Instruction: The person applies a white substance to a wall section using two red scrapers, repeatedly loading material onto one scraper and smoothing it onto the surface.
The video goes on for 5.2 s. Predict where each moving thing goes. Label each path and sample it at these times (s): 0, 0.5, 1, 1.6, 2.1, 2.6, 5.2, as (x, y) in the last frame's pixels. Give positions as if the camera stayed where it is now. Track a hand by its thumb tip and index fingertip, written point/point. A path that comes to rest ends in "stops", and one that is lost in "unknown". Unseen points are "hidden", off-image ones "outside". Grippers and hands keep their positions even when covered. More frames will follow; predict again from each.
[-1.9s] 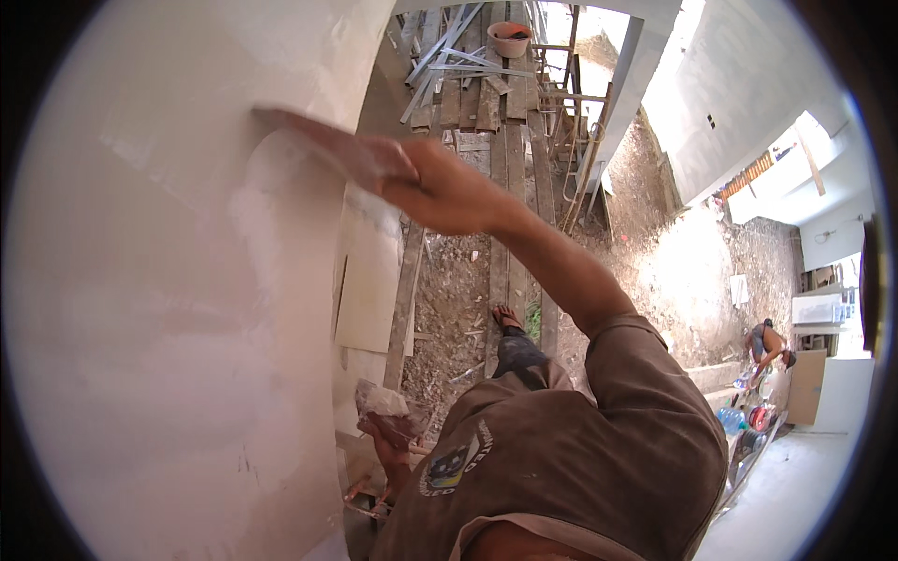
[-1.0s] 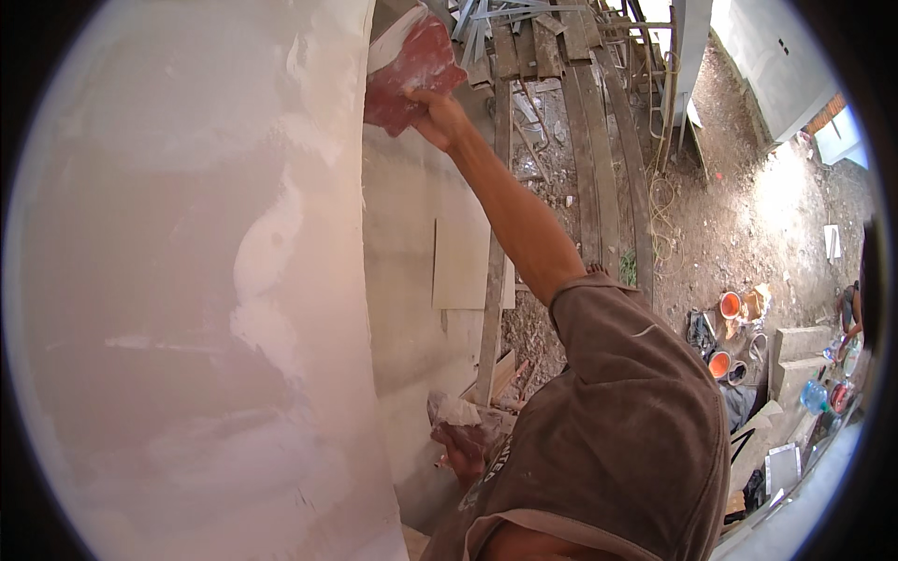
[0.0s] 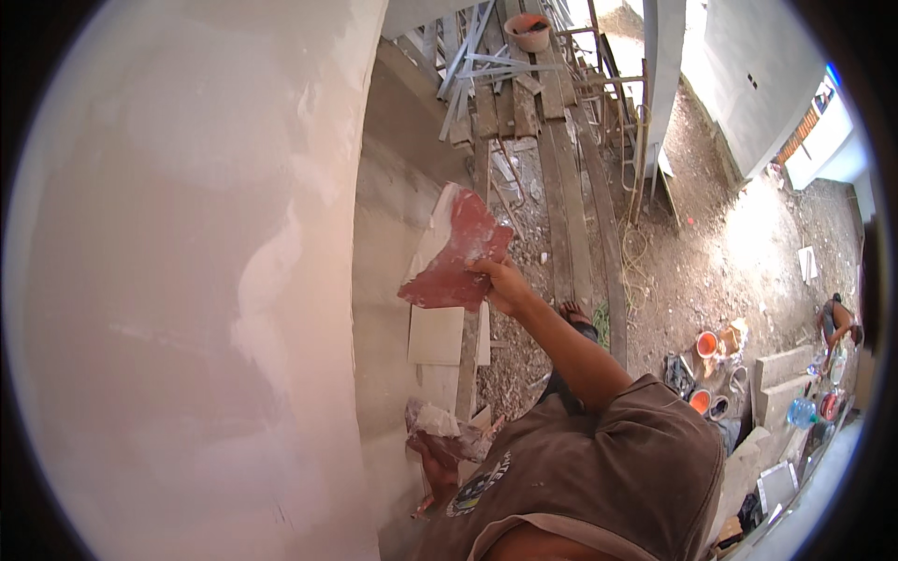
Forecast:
wide red plastic scraper: (456, 252) (481, 220) (553, 271) (474, 384) (443, 410) (475, 424) hidden
red scraper heaped with plaster: (445, 429) (437, 419) (446, 416) (429, 409) (427, 410) (435, 400) hidden
left hand: (416, 444)/(425, 427) (411, 438)/(422, 412) (411, 439)/(430, 407) (407, 441)/(429, 420) (401, 422)/(430, 399) (408, 414)/(438, 413) unknown
right hand: (469, 264)/(467, 250) (501, 233)/(494, 216) (560, 275)/(550, 261) (523, 420)/(532, 412) (488, 417)/(466, 407) (515, 417)/(499, 408) unknown

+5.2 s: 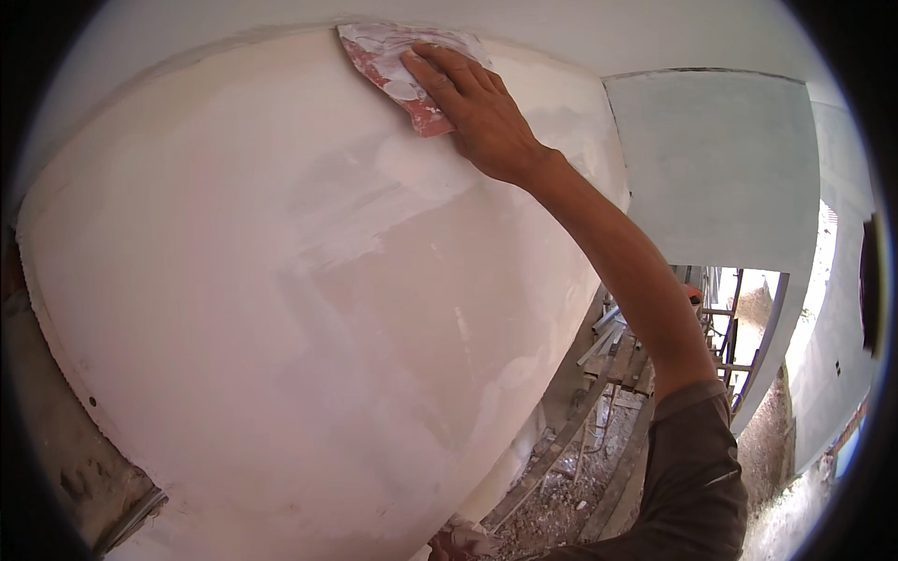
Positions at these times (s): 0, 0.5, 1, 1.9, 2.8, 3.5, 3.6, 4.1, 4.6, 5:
wide red plastic scraper: (407, 67) (515, 75) (494, 101) (386, 181) (127, 157) (218, 203) (168, 221) (135, 229) (174, 198) (309, 131)
right hand: (457, 108)/(413, 60) (535, 126)/(516, 92) (464, 49)/(487, 101) (312, 102)/(332, 100) (156, 189)/(110, 127) (311, 194)/(234, 200) (239, 200)/(155, 229) (168, 163)/(103, 210) (178, 109)/(117, 134) (339, 74)/(264, 83)

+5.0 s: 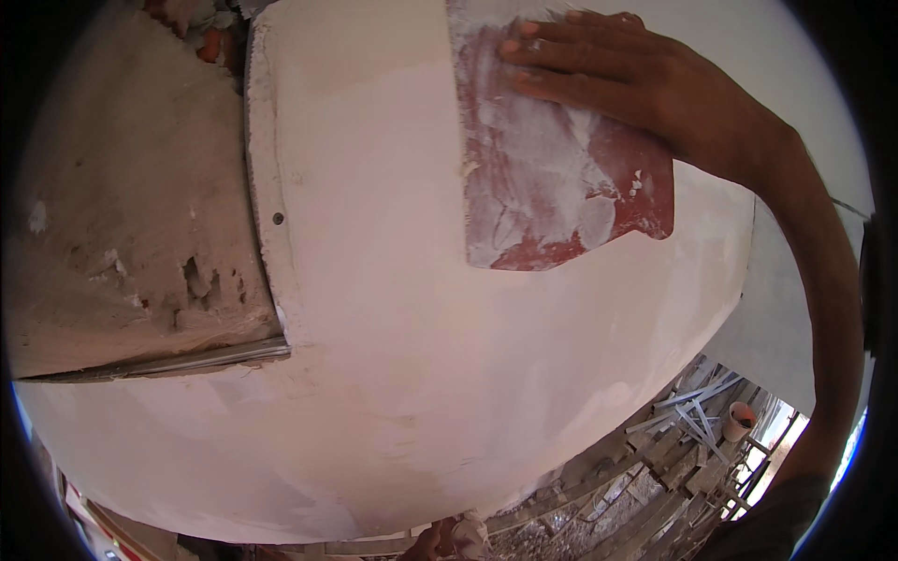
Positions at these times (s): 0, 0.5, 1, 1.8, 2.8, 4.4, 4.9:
wide red plastic scraper: (554, 147) (516, 154) (444, 144) (439, 158) (630, 170) (549, 151) (675, 164)
right hand: (597, 110)/(527, 80) (581, 107)/(507, 69) (508, 97)/(436, 61) (481, 56)/(383, 22) (666, 144)/(629, 99) (600, 68)/(519, 28) (700, 149)/(664, 107)

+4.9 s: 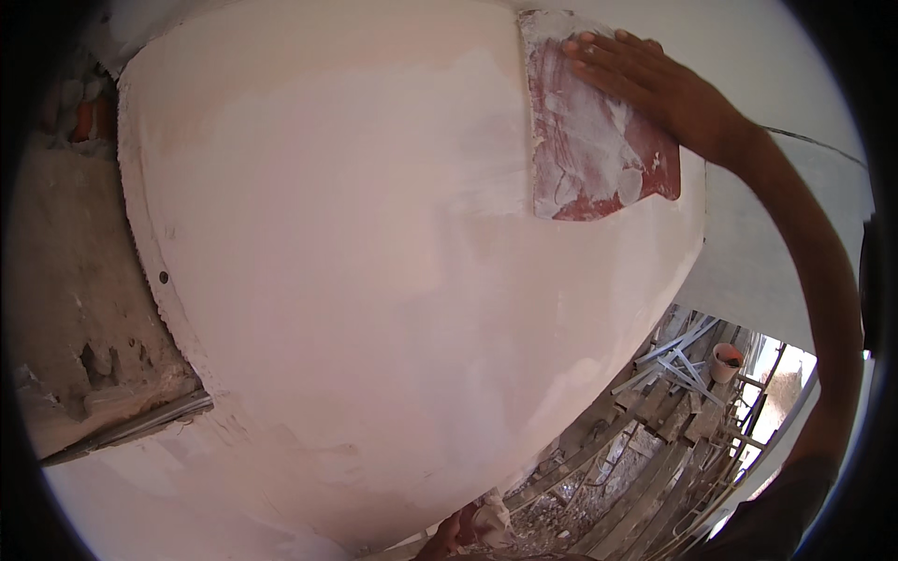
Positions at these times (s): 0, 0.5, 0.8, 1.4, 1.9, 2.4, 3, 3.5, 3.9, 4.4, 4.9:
wide red plastic scraper: (596, 126) (447, 122) (461, 131) (462, 187) (225, 215) (341, 177) (503, 139) (651, 121) (660, 72) (430, 99) (591, 49)
right hand: (626, 104)/(574, 65) (491, 70)/(428, 31) (502, 72)/(442, 35) (520, 96)/(445, 36) (268, 103)/(192, 48) (390, 74)/(308, 19) (561, 85)/(504, 38) (650, 143)/(639, 93) (669, 126)/(662, 109) (541, 115)/(465, 56) (609, 64)/(553, 18)

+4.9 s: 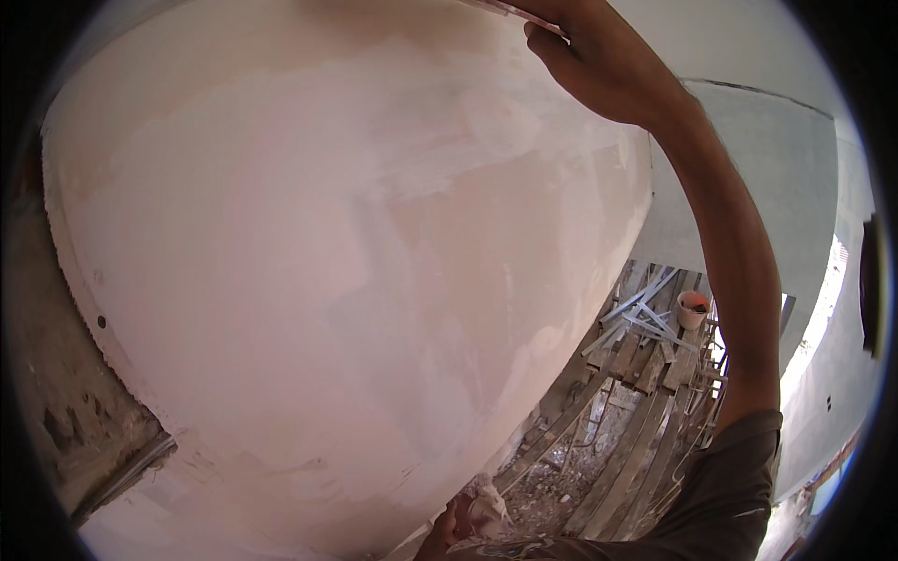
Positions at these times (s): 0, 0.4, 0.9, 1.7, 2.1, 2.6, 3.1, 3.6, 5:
wide red plastic scraper: (512, 11) (428, 80) (272, 60) (543, 166) (554, 77) (566, 89) (570, 97) (589, 89) (561, 72)
red scraper heaped with plaster: (483, 509) (470, 513) (478, 509) (476, 510) (485, 513) (476, 516) (461, 533) (482, 533) (467, 538)
left hand: (449, 498)/(473, 495) (442, 501)/(464, 499) (447, 497)/(470, 491) (445, 497)/(471, 493) (458, 500)/(481, 499) (451, 502)/(476, 502) (436, 515)/(459, 513) (457, 515)/(481, 514) (443, 524)/(467, 523)
right hand: (534, 26)/outside (544, 101)/(453, 52) (352, 66)/outside (531, 178)/(478, 87) (560, 64)/(560, 80) (564, 40)/(560, 62) outside/(543, 31) outside (590, 114)/(570, 58)

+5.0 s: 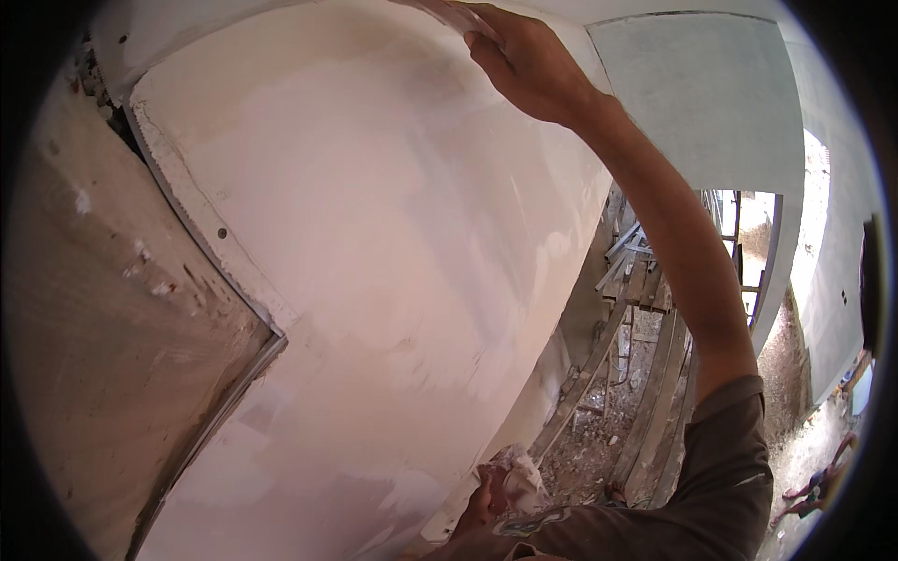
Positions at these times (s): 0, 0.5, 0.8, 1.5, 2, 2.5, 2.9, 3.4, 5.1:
wide red plastic scraper: (449, 14) (439, 19) (412, 25) (463, 30) (525, 55) (477, 58) (434, 76) (372, 144) (342, 47)
left hand: (485, 469)/(509, 465) (486, 475)/(516, 471) (477, 480)/(511, 476) (478, 473)/(509, 471) (482, 477)/(512, 475) (480, 488)/(512, 487) (481, 498)/(512, 497) (481, 490)/(511, 488) (475, 474)/(497, 464)
right hand: (479, 35)/(455, 3) (455, 45)/(443, 3) (437, 49)/(418, 4) (470, 40)/(457, 0) (517, 26)/(506, 22) outside/(457, 38) (340, 5)/(377, 35) (247, 95)/(253, 73) (352, 70)/(311, 29)

